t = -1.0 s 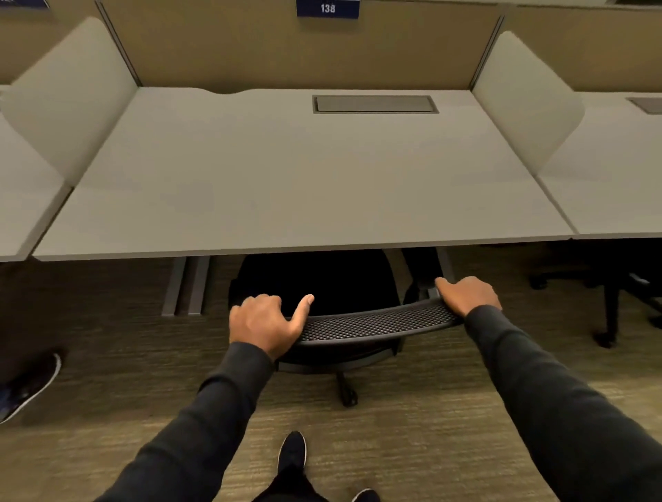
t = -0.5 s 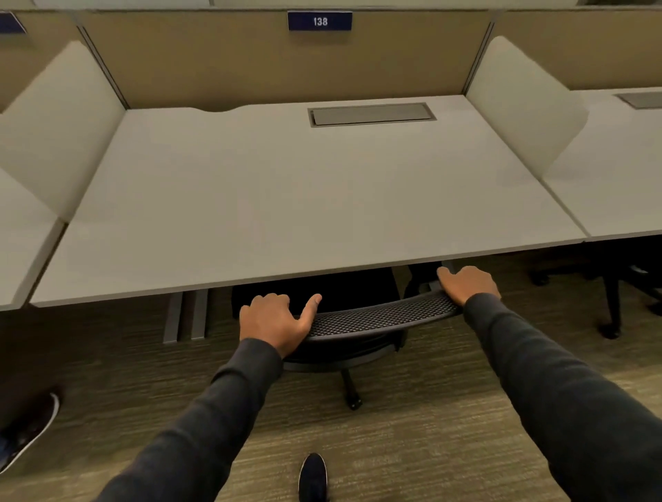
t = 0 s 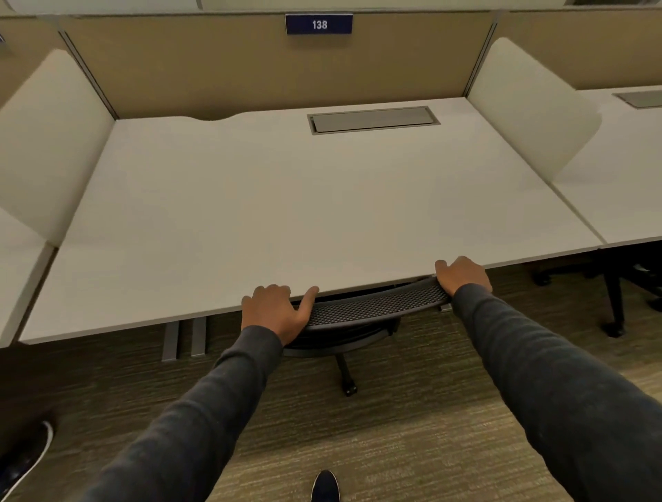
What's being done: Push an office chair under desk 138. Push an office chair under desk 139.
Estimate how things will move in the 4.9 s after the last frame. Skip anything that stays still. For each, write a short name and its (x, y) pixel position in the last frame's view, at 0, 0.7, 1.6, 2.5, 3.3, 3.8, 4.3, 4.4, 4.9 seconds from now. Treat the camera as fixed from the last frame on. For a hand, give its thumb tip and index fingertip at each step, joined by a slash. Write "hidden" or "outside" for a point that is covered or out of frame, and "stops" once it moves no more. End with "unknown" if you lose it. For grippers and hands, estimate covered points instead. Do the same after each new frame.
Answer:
black mesh-back office chair: (341, 326) (377, 333) (271, 313) stops
black mesh-back office chair: (623, 267) (623, 267) (623, 267) (623, 267) outside outside outside outside outside
left hand: (315, 291)/(285, 313) (378, 302)/(347, 305) outside outside outside outside outside outside outside
right hand: (441, 261)/(452, 272) (459, 295)/(476, 269) outside outside outside outside outside outside outside

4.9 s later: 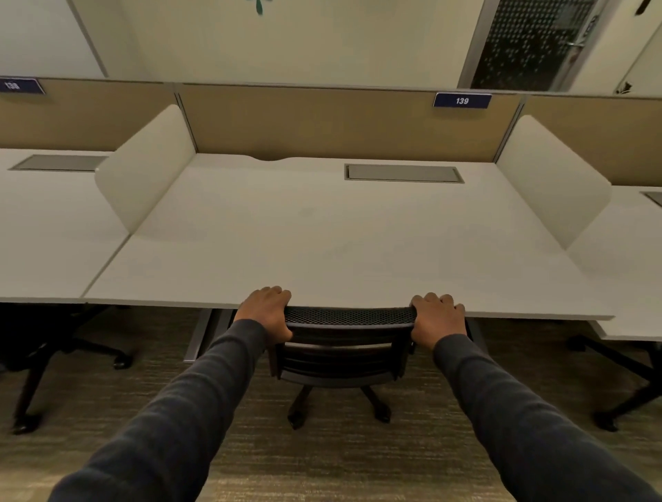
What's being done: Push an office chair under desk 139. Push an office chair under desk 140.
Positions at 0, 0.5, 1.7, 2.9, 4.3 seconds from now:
black mesh-back office chair: (341, 347) (338, 347) (283, 312) stops
black mesh-back office chair: (643, 373) (643, 373) (643, 373) outside outside
left hand: (288, 331)/(285, 311) (297, 329)/(291, 306) outside outside outside
right hand: (415, 326)/(415, 310) (402, 333)/(408, 301) outside outside outside

